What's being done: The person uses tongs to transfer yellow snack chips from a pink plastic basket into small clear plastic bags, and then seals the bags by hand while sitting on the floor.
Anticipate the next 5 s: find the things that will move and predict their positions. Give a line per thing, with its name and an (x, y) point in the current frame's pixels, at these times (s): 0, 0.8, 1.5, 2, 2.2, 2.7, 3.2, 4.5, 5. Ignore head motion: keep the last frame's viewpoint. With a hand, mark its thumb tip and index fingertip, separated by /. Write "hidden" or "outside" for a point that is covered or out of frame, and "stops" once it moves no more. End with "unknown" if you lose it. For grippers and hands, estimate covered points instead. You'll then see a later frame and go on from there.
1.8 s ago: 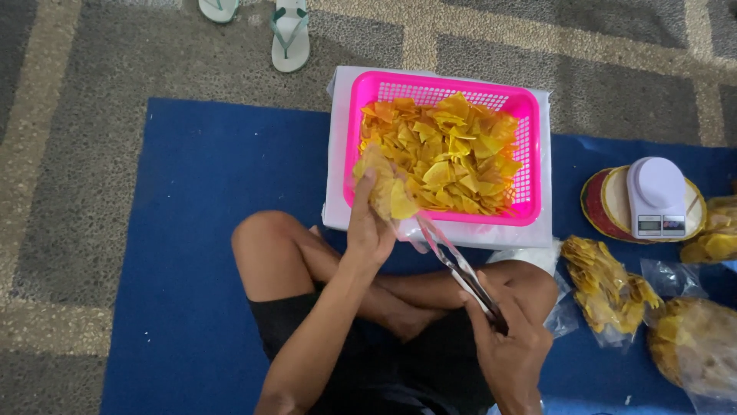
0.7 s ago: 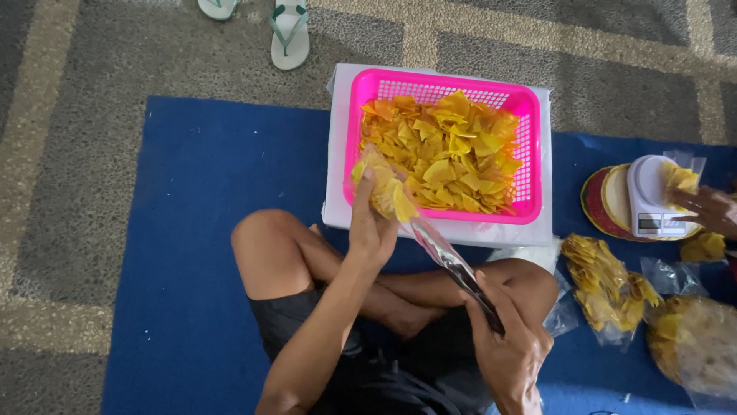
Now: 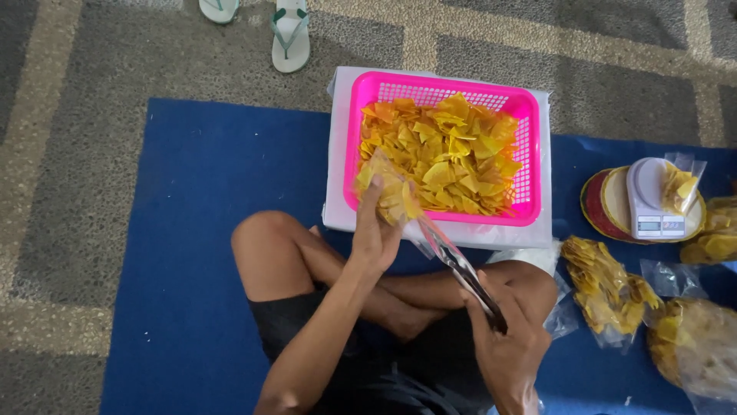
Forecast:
metal tongs: (458, 267) (462, 266) (493, 225) (490, 194) (467, 195) stops
small clear bag of chips: (391, 196) (395, 196) (372, 181) (407, 242) (432, 247) (493, 268) (523, 284) (704, 187) (680, 179)
left hand: (377, 182)/(390, 165) (386, 189)/(402, 179) (352, 174)/(370, 154) (405, 224)/(422, 217) (442, 232)/(449, 212) (483, 260)/(497, 249) (541, 291)/(543, 269) (522, 336)/(522, 312) (529, 331)/(534, 310)
right hand: (471, 295)/(486, 280) (471, 293)/(487, 278) (488, 261)/(525, 231) (495, 213)/(537, 193) (525, 258)/(555, 230) (520, 317)/(567, 276) (569, 321)/(581, 312) outside/(728, 200) (728, 208)/(721, 214)

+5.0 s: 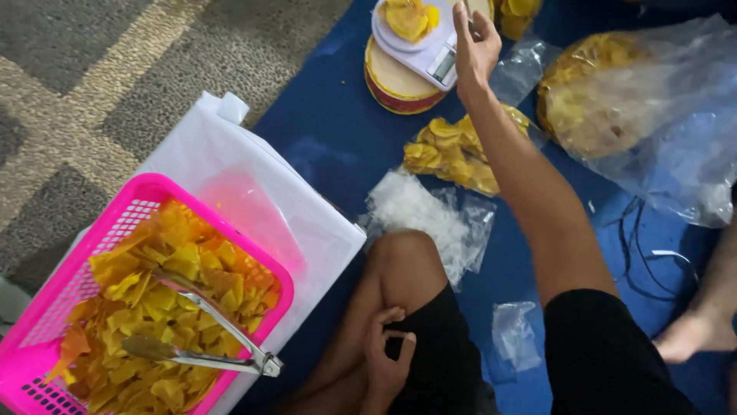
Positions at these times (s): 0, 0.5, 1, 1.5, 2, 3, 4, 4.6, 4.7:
metal tongs: (207, 337) (207, 337) (207, 337) (207, 337) (207, 337) (207, 337) (202, 308) (266, 405) outside
small clear bag of chips: (411, 18) (411, 18) (411, 18) (411, 18) (407, 23) (428, 152) outside outside outside
left hand: (411, 337)/(399, 310) (412, 334)/(399, 312) (408, 334)/(396, 313) (408, 331)/(397, 313) (409, 332)/(399, 314) (404, 326)/(393, 307) outside outside outside
right hand: (461, 16)/(474, 14) (392, 268)/(397, 243) (397, 264)/(398, 251) (484, 65)/(496, 64) (439, 27)/(442, 30) (475, 154)/(475, 156) (203, 384)/(200, 333) outside outside

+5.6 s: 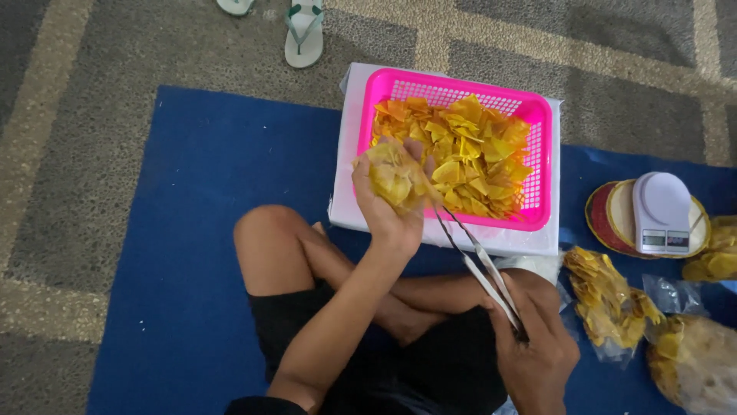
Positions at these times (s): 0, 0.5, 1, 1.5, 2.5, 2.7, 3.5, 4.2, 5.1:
metal tongs: (478, 265) (481, 269) (497, 277) (516, 221) (494, 284) (481, 279) (477, 254) (514, 225) (479, 260)
small clear bag of chips: (395, 178) (394, 175) (386, 171) (385, 173) (388, 174) (389, 173) (405, 188) (375, 172) (407, 180)
left hand: (364, 156)/(390, 138) (379, 155)/(389, 135) (354, 146)/(365, 135) (350, 146)/(367, 139) (360, 150)/(382, 135) (362, 148)/(382, 131) (392, 170)/(396, 141) (347, 152)/(372, 139) (387, 155)/(402, 140)
right hand: (492, 303)/(504, 278) (490, 307)/(508, 282) (505, 321)/(524, 297) (523, 256)/(533, 243) (511, 322)/(531, 291) (497, 320)/(515, 290) (493, 291)/(512, 266) (527, 264)/(537, 250) (504, 301)/(524, 274)

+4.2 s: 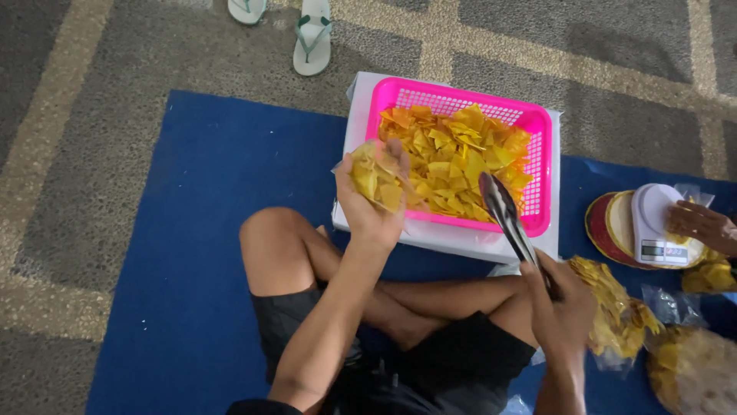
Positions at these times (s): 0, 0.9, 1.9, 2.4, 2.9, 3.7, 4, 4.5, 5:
metal tongs: (512, 231) (478, 264) (471, 270) (502, 220) (505, 193) (544, 218) stops
small clear bag of chips: (377, 176) (407, 185) (398, 180) (369, 183) (439, 219) (617, 316) (689, 248) (690, 211) (690, 211)
left hand: (349, 157)/(374, 144) (389, 160)/(403, 146) (370, 162)/(393, 150) (356, 162)/(370, 158) (429, 187)/(439, 171) (595, 332)/(582, 301) (513, 352)/(512, 330) (486, 356)/(487, 330) (496, 355)/(497, 327)
right hand: (525, 269)/(535, 255) (503, 305)/(522, 278) (493, 311)/(510, 284) (506, 243)/(525, 227) (506, 215)/(554, 205) (662, 338)/(653, 338) (722, 259)/(718, 261) (704, 225)/(714, 232) (595, 276)/(632, 270)

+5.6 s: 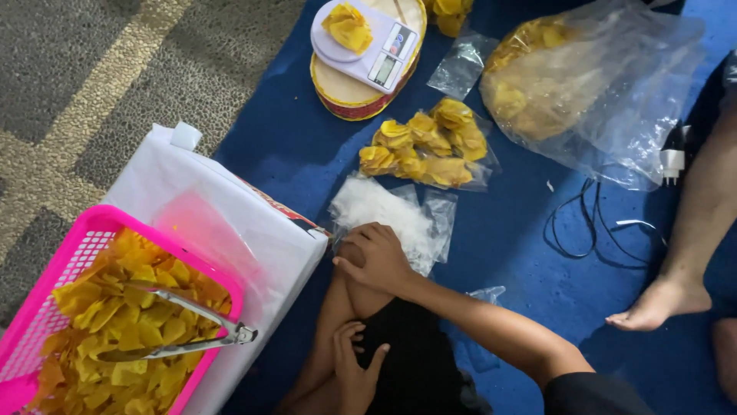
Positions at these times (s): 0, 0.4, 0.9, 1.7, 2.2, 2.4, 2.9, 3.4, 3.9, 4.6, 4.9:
metal tongs: (184, 326) (184, 326) (184, 326) (184, 326) (184, 326) (184, 326) (184, 326) (184, 326) (165, 294) (178, 348) (157, 366)
small clear bag of chips: (348, 28) (348, 28) (348, 28) (348, 28) (354, 24) (386, 50) (329, 367) outside outside outside outside
left hand: (386, 344)/(363, 326) (386, 345)/(362, 326) (384, 343)/(361, 324) (393, 342)/(371, 322) (404, 334)/(377, 317) (401, 347)/(380, 327) (334, 370)/(352, 336) outside outside outside outside
right hand: (338, 261)/(344, 242) (340, 261)/(345, 241) (337, 261)/(342, 241) (388, 96)/(397, 105) (383, 40)/(389, 45) (391, 50)/(396, 50) (392, 360)/(391, 358) outside (189, 319)/(199, 277) (196, 355)/(175, 338) (178, 370)/(161, 361)

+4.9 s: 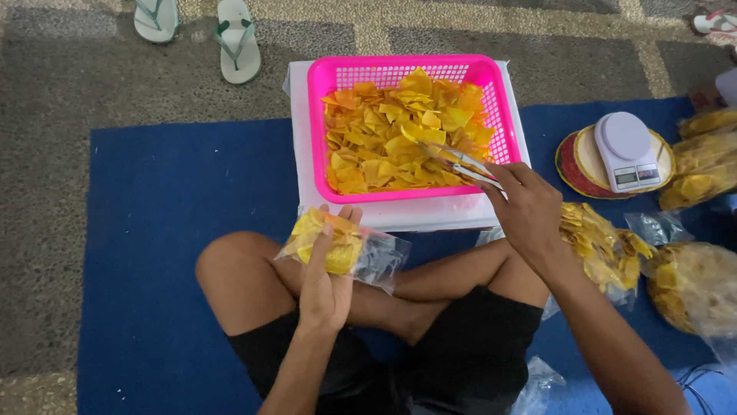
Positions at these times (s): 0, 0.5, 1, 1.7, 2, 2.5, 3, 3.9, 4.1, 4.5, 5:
metal tongs: (466, 166) (505, 208) (462, 251) (457, 239) (446, 233) (435, 233) (431, 231) (417, 239) (410, 234) (431, 249) (491, 152)
small clear bag of chips: (336, 246) (311, 202) (315, 200) (299, 201) (312, 215) (317, 219) (323, 225) (312, 225) (316, 225) (303, 225) (318, 225)
left hand: (326, 228)/(324, 207) (284, 184)/(308, 161) (295, 182)/(310, 156) (269, 186)/(290, 158) (295, 202)/(315, 166) (313, 219)/(322, 174) (307, 216)/(323, 184) (296, 216)/(312, 185) (298, 221)/(313, 191) (287, 222)/(295, 192) (291, 222)/(303, 194)
right hand: (478, 179)/(486, 165) (524, 236)/(537, 209) (497, 278)/(506, 255) (500, 268)/(512, 250) (482, 262)/(497, 243) (466, 266)/(477, 243) (483, 271)/(484, 239) (466, 273)/(465, 243) (457, 274)/(458, 243) (467, 277)/(476, 249) (509, 173)/(517, 153)

